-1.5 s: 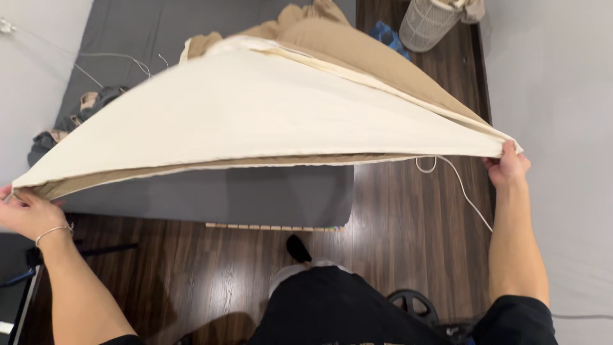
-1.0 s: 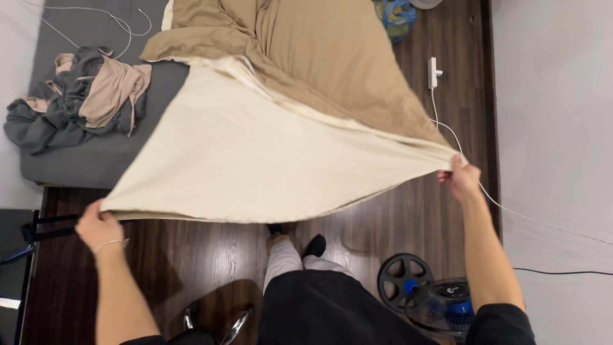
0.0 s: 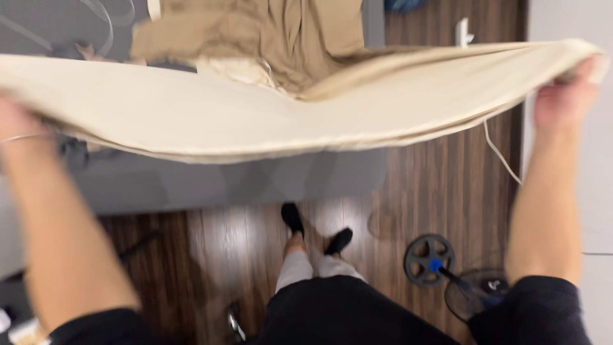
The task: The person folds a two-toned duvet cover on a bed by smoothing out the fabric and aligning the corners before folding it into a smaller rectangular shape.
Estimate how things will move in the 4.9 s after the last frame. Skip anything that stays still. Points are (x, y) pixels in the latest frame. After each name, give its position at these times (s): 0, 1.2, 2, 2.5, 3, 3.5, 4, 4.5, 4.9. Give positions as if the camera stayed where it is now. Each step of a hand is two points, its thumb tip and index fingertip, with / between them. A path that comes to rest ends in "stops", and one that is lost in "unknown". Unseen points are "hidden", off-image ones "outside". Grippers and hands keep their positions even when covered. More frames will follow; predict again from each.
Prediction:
cream and tan duvet cover: (297, 101) (250, 105) (206, 51) stops
left hand: (20, 85)/(22, 76) (78, 203)/(82, 198) (209, 197)/(202, 197) (374, 124)/(366, 108) outside outside outside outside outside
right hand: (594, 58)/(573, 48) (412, 160)/(410, 166) (362, 180)/(363, 176) (369, 124)/(356, 115) outside outside outside outside outside

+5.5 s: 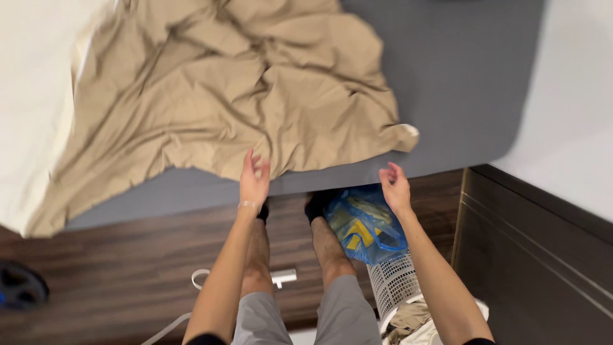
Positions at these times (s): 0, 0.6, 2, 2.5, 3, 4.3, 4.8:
cream and tan duvet cover: (163, 86) (163, 86) (202, 90) (179, 93) (214, 97) (310, 119) (241, 144)
left hand: (268, 165)/(252, 153) (244, 135)/(224, 120) (283, 173)/(277, 165) (276, 163)/(269, 146) (264, 208)/(265, 194) (336, 193)/(322, 179) (302, 205)/(299, 188)
right hand: (380, 173)/(390, 165) (297, 130)/(306, 100) (260, 96)/(273, 82) (319, 28)/(301, 29) (381, 135)/(380, 133) (412, 163)/(412, 154) (457, 227)/(437, 204)

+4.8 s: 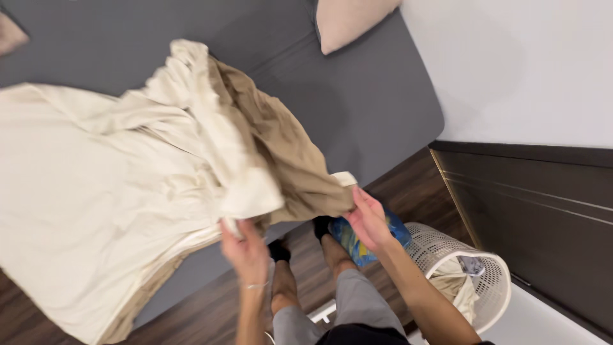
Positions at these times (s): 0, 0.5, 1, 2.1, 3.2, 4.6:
cream and tan duvet cover: (153, 182) (109, 217) (125, 278) (147, 284) (156, 284) (150, 297)
left hand: (242, 219)/(239, 210) (297, 218)/(288, 198) (290, 219)/(287, 211) (334, 243)/(327, 235) (332, 234)/(328, 221) (338, 249)/(346, 232)
right hand: (355, 189)/(341, 182) (317, 211)/(316, 190) (310, 248)/(313, 223) (353, 217)/(347, 223) (345, 230)/(343, 207) (359, 225)/(344, 226)

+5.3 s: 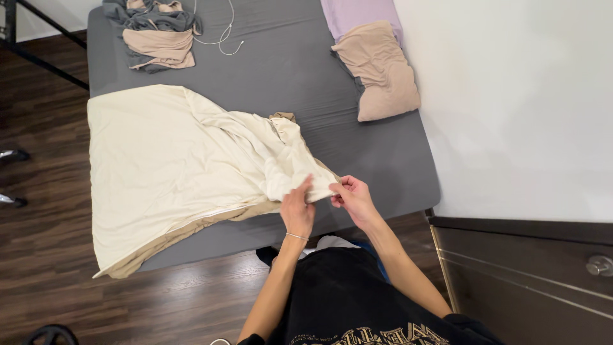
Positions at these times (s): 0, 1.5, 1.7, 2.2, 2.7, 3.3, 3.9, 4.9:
cream and tan duvet cover: (192, 168) (190, 176) (194, 179) (191, 187) (189, 195) (195, 199) (186, 180) (192, 194)
left hand: (311, 202)/(314, 184) (253, 196)/(267, 193) (267, 193)/(279, 192) (227, 232)/(233, 224) (209, 225)/(215, 218) (211, 250)/(215, 246) (325, 240)/(306, 220) (282, 224)/(285, 216)
right hand: (331, 184)/(334, 185) (414, 162)/(420, 162) (415, 163)/(421, 162) (442, 156)/(443, 163) (444, 169)/(448, 180) (441, 175)/(442, 179) (337, 211)/(339, 209) (299, 216)/(295, 204)

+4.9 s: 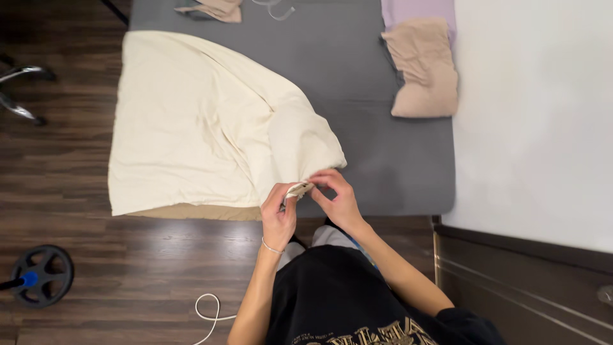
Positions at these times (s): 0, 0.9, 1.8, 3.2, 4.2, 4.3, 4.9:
cream and tan duvet cover: (216, 134) (205, 148) (178, 162) (203, 132) (174, 174) (176, 173) (179, 177)
left hand: (293, 191)/(298, 184) (287, 194)/(289, 193) (105, 300)/(114, 293) outside (285, 187)/(278, 175) (283, 190)/(284, 184) (287, 201)/(294, 202)
right hand: (311, 188)/(310, 176) (299, 190)/(295, 194) (325, 80)/(326, 66) (395, 26)/(393, 22) (281, 167)/(286, 180) (284, 165)/(290, 178) (280, 184)/(290, 192)

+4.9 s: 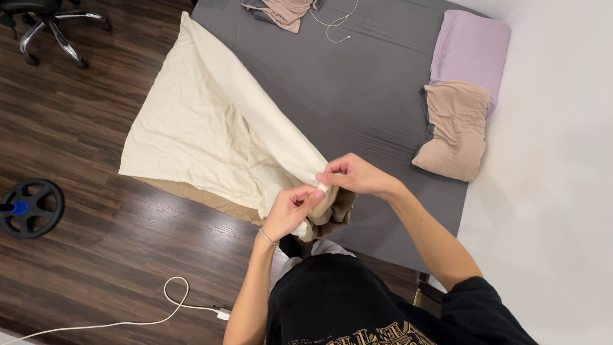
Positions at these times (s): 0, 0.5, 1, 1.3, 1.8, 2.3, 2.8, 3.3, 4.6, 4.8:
cream and tan duvet cover: (230, 144) (228, 139) (234, 138) (236, 138) (230, 138) (227, 136) (231, 135) (234, 137) (234, 133) (243, 128)
left hand: (321, 196)/(325, 200) (299, 181)/(299, 200) (311, 198)/(317, 199) (318, 195)/(323, 200) (303, 183)/(308, 199) (305, 182)/(304, 200) (305, 189)/(305, 205) (297, 185)/(292, 196) (246, 164)/(247, 167) (235, 161)/(237, 164)
right hand: (320, 178)/(325, 188) (337, 170)/(331, 160) (342, 169)/(340, 178) (323, 176)/(327, 186) (329, 169)/(337, 170) (328, 195)/(325, 203) (318, 195)/(316, 194) (341, 183)/(335, 173) (386, 142)/(379, 122) (408, 129)/(411, 112)

